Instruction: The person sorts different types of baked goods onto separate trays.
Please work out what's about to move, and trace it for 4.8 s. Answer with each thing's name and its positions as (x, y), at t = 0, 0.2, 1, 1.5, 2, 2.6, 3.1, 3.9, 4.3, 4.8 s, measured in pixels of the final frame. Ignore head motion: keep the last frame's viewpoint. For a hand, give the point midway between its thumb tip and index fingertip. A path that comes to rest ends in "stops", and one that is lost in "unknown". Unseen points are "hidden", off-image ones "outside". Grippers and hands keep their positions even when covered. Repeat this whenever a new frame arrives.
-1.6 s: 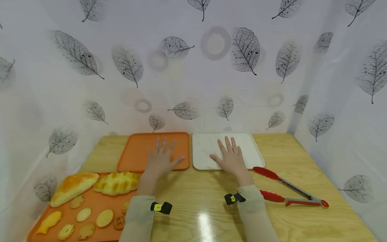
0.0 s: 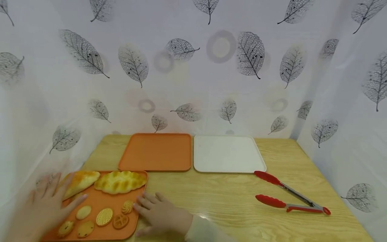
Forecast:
orange serving tray with cookies: (92, 205) (93, 205) (110, 206) (128, 206) (155, 206) (187, 206) (201, 205) stops
long ridged bread: (120, 182) (120, 182) (138, 183) (154, 182) (174, 183) (201, 183) (214, 183) stops
triangular bread: (79, 182) (79, 182) (93, 185) (109, 184) (130, 185) (159, 185) (173, 184) stops
round chocolate chip cookie: (78, 199) (78, 199) (97, 199) (114, 199) (136, 200) (165, 200) (179, 199) stops
swirl cookie: (127, 207) (127, 207) (147, 208) (164, 207) (187, 207) (218, 209) (232, 208) stops
left hand: (77, 182) (74, 186) (78, 194) (90, 203) (112, 209) (141, 212) (154, 214) stops
right hand: (133, 220) (133, 219) (155, 221) (174, 220) (197, 219) (226, 221) (240, 221) (261, 191) (279, 184) (282, 191)

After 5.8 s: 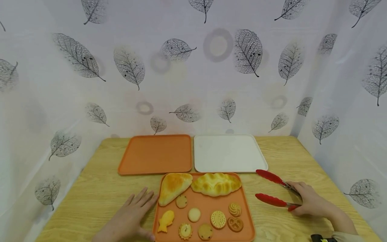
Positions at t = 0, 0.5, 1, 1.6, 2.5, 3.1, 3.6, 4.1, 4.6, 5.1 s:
red and steel tongs: (293, 196) (295, 189) (280, 182) (261, 181) (259, 180) (265, 175) (255, 164) (230, 144) (210, 138) (200, 138)
long ridged bread: (216, 184) (216, 184) (216, 184) (216, 184) (216, 183) (220, 176) (212, 165) (190, 148) (177, 141) (171, 141)
left hand: (157, 215) (157, 215) (157, 211) (157, 207) stops
right hand: (289, 197) (292, 189) (278, 183) (258, 184) (256, 181) (261, 177) (252, 165) (228, 146) (208, 139) (199, 139)

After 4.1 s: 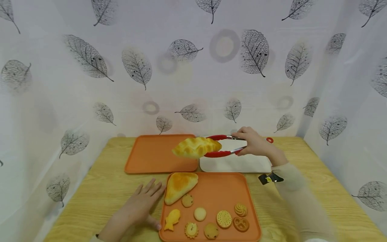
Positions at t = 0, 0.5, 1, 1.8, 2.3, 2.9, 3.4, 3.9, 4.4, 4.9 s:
red and steel tongs: (236, 145) (216, 138) (206, 138) (204, 136) (207, 136) (216, 156) (216, 169) (213, 170) (213, 170) (217, 165)
long ridged bread: (197, 147) (182, 140) (177, 141) stops
right hand: (234, 146) (214, 139) (204, 139) (200, 137) (204, 137) (214, 157) (214, 169) (211, 171) (210, 171) (214, 168)

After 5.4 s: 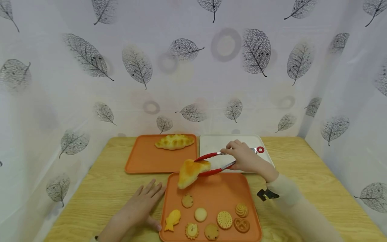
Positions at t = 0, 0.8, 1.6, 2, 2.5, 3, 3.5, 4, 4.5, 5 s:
red and steel tongs: (226, 159) (210, 150) (207, 153) (210, 152) (224, 156) (228, 170) (222, 184) (218, 190) (218, 189) (227, 179)
triangular bread: (192, 171) (177, 159) stops
round chocolate chip cookie: (187, 201) (187, 201) (187, 201) (187, 201) (187, 201) (187, 201) (187, 201) (187, 201) (187, 199) (194, 184)
right hand: (224, 161) (207, 153) (203, 155) (208, 154) (221, 158) (224, 172) (219, 185) (215, 192) (217, 190) (223, 181)

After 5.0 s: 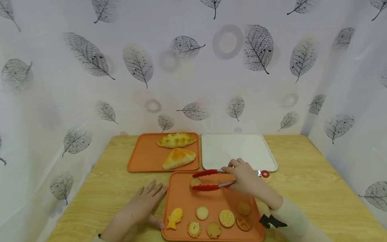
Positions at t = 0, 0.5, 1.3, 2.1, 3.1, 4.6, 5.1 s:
red and steel tongs: (229, 177) (248, 160) (269, 150) (277, 149) (281, 150) (284, 199) (281, 200)
round chocolate chip cookie: (196, 182) (214, 156) (243, 140) (253, 139) stops
right hand: (225, 179) (243, 161) (267, 150) (275, 149) (278, 150) (278, 200) (275, 201)

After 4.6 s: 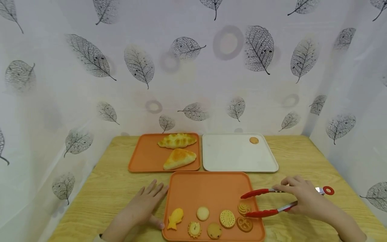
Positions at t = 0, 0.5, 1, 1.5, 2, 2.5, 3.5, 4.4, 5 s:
red and steel tongs: (285, 200) (282, 200) (278, 197) (277, 184) (282, 167) (289, 155) (290, 158) (291, 157) (276, 159)
swirl cookie: (244, 208) (244, 207) (241, 203) (241, 187) (246, 165) (254, 148) (259, 151) stops
right hand: (279, 200) (276, 201) (273, 199) (274, 186) (280, 169) (286, 157) (287, 160) (286, 158) (271, 160)

